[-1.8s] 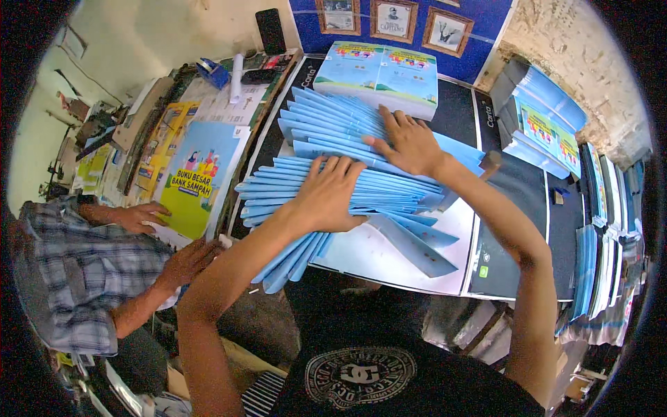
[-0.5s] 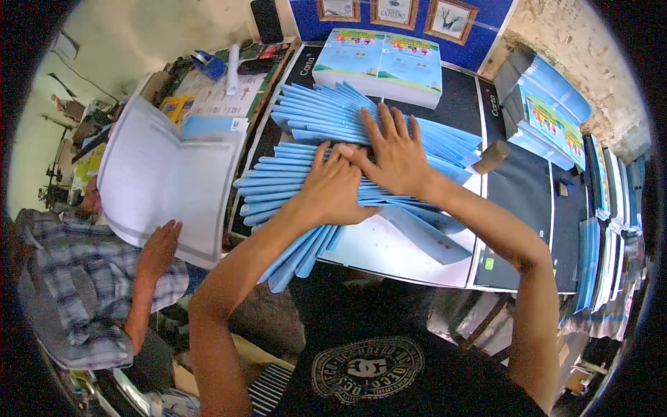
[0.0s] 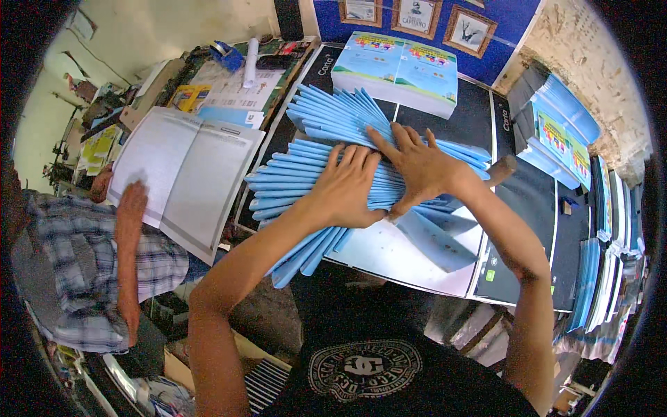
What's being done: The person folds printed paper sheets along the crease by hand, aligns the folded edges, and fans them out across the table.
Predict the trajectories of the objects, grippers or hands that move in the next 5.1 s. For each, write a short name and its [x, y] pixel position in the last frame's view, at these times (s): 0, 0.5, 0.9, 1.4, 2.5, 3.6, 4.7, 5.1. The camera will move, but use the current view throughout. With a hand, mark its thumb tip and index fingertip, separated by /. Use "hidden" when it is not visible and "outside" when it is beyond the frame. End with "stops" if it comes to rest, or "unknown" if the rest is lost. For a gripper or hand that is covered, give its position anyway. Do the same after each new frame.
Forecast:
bundle of folded blue sheets: [344, 192] [344, 186] [352, 186] [355, 187] [341, 185] [341, 179] [345, 198] [354, 215]
bundle of folded blue sheets: [378, 131] [378, 131] [378, 131] [378, 131] [381, 130] [383, 128] [392, 105] [531, 49]
left hand: [381, 213]/[373, 154] [377, 255]/[340, 182] [383, 203]/[350, 128] [366, 231]/[354, 154] [348, 201]/[355, 150] [358, 201]/[364, 145] [349, 212]/[360, 174] [356, 235]/[372, 189]
right hand: [396, 221]/[372, 131] [389, 206]/[373, 135] [384, 211]/[374, 134] [381, 212]/[375, 132] [372, 157]/[388, 105] [395, 153]/[401, 99] [410, 125]/[412, 95] [536, 33]/[547, 34]

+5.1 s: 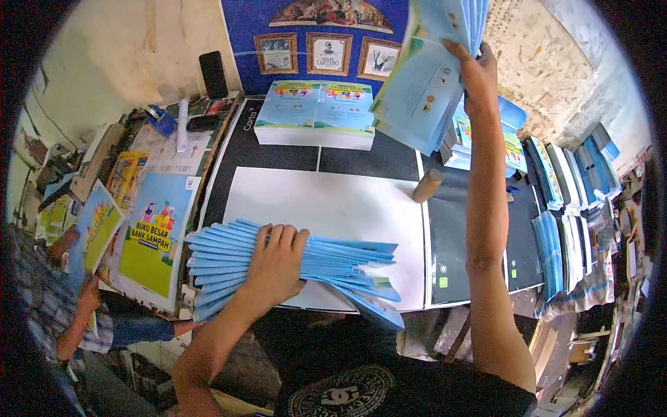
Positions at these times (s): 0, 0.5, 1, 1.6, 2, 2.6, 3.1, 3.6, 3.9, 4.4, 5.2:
bundle of folded blue sheets: [294, 262] [295, 270] [295, 271] [296, 269] [296, 272] [288, 255] [287, 242] [302, 184] [283, 213] [254, 236] [300, 216]
bundle of folded blue sheets: [438, 63] [419, 87] [459, 58] [431, 146] [434, 149] [425, 151] stops
left hand: [301, 279]/[305, 234] [305, 291]/[308, 245] [308, 292]/[308, 246] [306, 291]/[307, 234] [306, 297]/[310, 240] [298, 272]/[308, 224] [270, 270]/[281, 218] [280, 207]/[244, 179] [275, 253]/[271, 256] [285, 235]/[282, 227] [290, 242]/[300, 204]
right hand: [441, 46]/[454, 42] [422, 82]/[445, 78] [456, 64]/[483, 57] [414, 153]/[431, 126] [406, 169]/[431, 128] [348, 268]/[327, 224] [345, 255]/[341, 225] [354, 201]/[348, 172] [337, 233]/[328, 208] [319, 259]/[315, 246] [417, 187]/[405, 170]

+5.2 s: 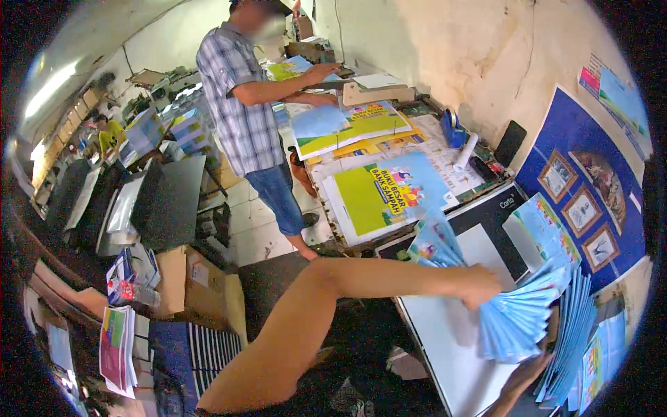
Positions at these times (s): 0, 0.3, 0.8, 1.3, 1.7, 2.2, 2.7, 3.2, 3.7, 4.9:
bundle of folded blue sheets: [490, 297] [488, 301] [484, 304] [469, 304] [470, 309] [475, 307] [479, 305] [473, 302] [474, 298] [479, 302]
left hand: [468, 304]/[496, 291] [456, 315]/[498, 283] [453, 336]/[501, 287] [457, 339]/[497, 285] [456, 337]/[496, 283] [462, 337]/[505, 283] [461, 338]/[505, 279] [457, 328]/[489, 265] [459, 322]/[493, 265] [447, 314]/[491, 265]
right hand: [542, 355]/[547, 338] [541, 356]/[542, 339] [547, 348]/[546, 328] [548, 324]/[537, 303] [537, 306]/[528, 290] [545, 308]/[531, 290] [532, 282]/[543, 265] [520, 288]/[520, 292] [505, 291]/[525, 261] [550, 313]/[537, 304]

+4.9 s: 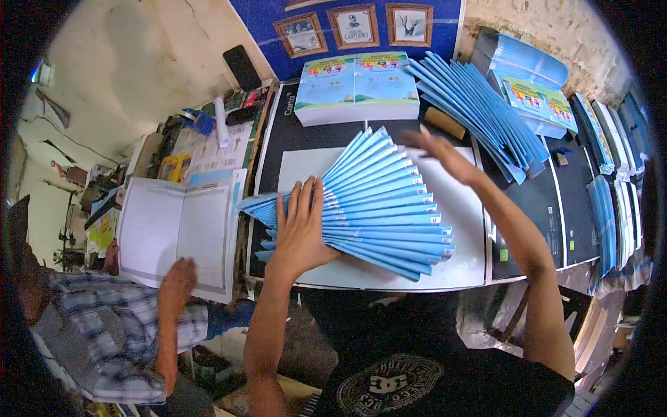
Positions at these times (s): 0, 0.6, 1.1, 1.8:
bundle of folded blue sheets: [349, 212] [351, 219] [351, 214] [333, 212]
right hand: [422, 131]/[404, 136] [377, 132]/[373, 101] [469, 222]/[454, 189] [367, 291]/[358, 228]

